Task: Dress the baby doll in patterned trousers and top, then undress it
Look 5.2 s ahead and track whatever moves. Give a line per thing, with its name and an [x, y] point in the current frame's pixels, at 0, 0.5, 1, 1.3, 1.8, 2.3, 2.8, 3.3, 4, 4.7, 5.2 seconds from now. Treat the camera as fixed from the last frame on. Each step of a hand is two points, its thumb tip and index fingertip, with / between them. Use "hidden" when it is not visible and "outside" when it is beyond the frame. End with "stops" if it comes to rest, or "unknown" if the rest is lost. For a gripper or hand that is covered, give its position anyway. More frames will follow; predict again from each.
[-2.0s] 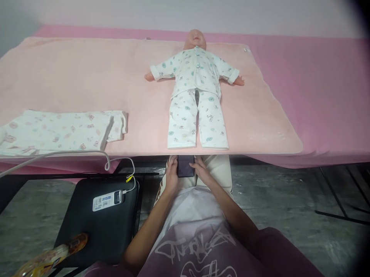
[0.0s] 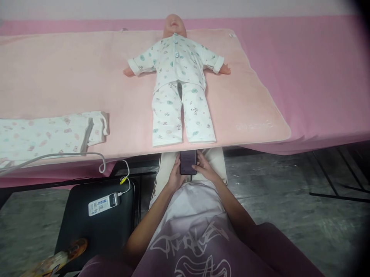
left hand: [181, 159]/[184, 151] [181, 159]/[184, 151] [181, 159]/[184, 151] [181, 159]/[184, 151] [181, 159]/[184, 152] [180, 159]/[184, 151] [182, 160]/[184, 151] [182, 160]/[185, 152] [182, 160]/[184, 151] [188, 165]/[183, 151] [187, 166]/[183, 150]

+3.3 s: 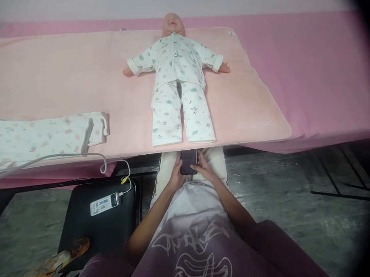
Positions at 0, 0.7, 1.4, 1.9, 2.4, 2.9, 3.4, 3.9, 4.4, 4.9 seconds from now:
left hand: [183, 159]/[185, 151] [182, 159]/[184, 151] [188, 165]/[183, 150] [187, 165]/[183, 150] [186, 165]/[184, 150] [185, 165]/[184, 150] [185, 162]/[185, 150] stops
right hand: [190, 165]/[192, 147] [191, 162]/[192, 148] [192, 162]/[192, 147] [190, 164]/[192, 146] [188, 168]/[192, 146] [190, 164]/[193, 146] [192, 162]/[192, 146] [191, 172]/[193, 147] [188, 175]/[192, 149] [185, 175]/[191, 148]

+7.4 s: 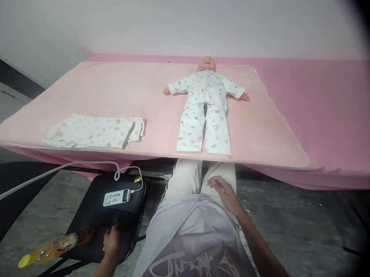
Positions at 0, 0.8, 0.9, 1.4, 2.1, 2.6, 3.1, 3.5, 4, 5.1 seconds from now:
left hand: [133, 217]/[131, 214] [204, 85]/[199, 88] [203, 86]/[201, 90] [205, 85]/[204, 87] [205, 76]/[197, 79] [204, 76]/[197, 80] [206, 75]/[198, 76] [206, 70]/[199, 72] unknown
right hand: [212, 181]/[209, 184] [205, 83]/[209, 88] [204, 85]/[209, 89] [203, 84]/[211, 88] [205, 75]/[211, 79] [205, 69]/[205, 75] [205, 74]/[205, 83] [208, 68]/[212, 73] [208, 71]/[213, 73] [210, 105]/[212, 101]

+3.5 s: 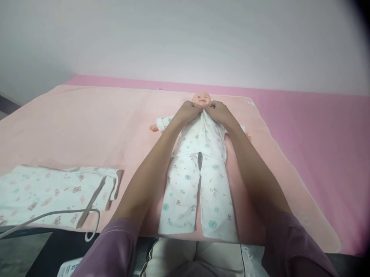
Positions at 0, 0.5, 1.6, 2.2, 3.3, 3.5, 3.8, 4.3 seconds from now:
green-patterned baby top: [201, 130] [201, 130] [203, 132] [217, 134] [230, 151] stops
green-patterned baby trousers: [199, 192] [199, 192] [199, 192] [199, 192] [202, 196] [200, 200] [201, 206] outside
right hand: [204, 106]/[209, 111] [204, 108]/[210, 112] [208, 157]/[211, 153] [244, 144]/[246, 138] [210, 200]/[219, 174] [210, 213]/[218, 175] [214, 222]/[223, 203] outside

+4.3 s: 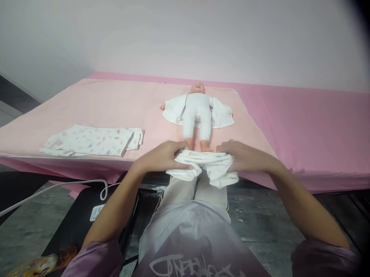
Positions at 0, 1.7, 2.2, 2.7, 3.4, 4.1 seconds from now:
baby doll: [198, 112] [198, 112] [198, 112] [198, 112] [195, 115] [206, 110]
green-patterned baby top: [213, 111] [213, 111] [213, 111] [213, 111] [179, 105] [187, 113]
green-patterned baby trousers: [203, 164] [209, 80] [121, 107] [115, 116] stops
left hand: [192, 166]/[182, 156] outside/[205, 20] [81, 78]/[81, 90] unknown
right hand: [216, 167]/[223, 162] [195, 127]/[193, 103] [156, 117]/[160, 114] [180, 103]/[180, 99] [184, 107]/[182, 93] [201, 96]/[200, 88]

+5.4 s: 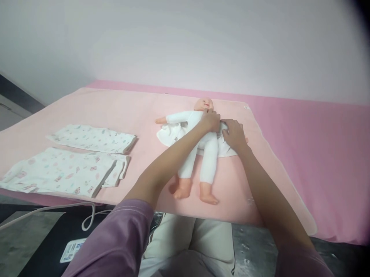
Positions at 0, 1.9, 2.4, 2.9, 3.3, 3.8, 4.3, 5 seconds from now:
baby doll: [201, 138] [312, 144] [326, 152] [327, 147] stops
green-patterned baby top: [224, 140] [195, 135] [195, 135] [203, 135] [202, 135] [201, 136] [201, 139] [202, 141]
left hand: [217, 130]/[219, 121] [280, 128]/[267, 127] [281, 133]/[284, 128] [190, 133]/[183, 126] [168, 133]/[164, 137] [175, 129]/[178, 124] [192, 114]/[193, 115] [191, 119]/[185, 117]
right hand: [224, 130]/[220, 122] [332, 134]/[341, 134] unknown

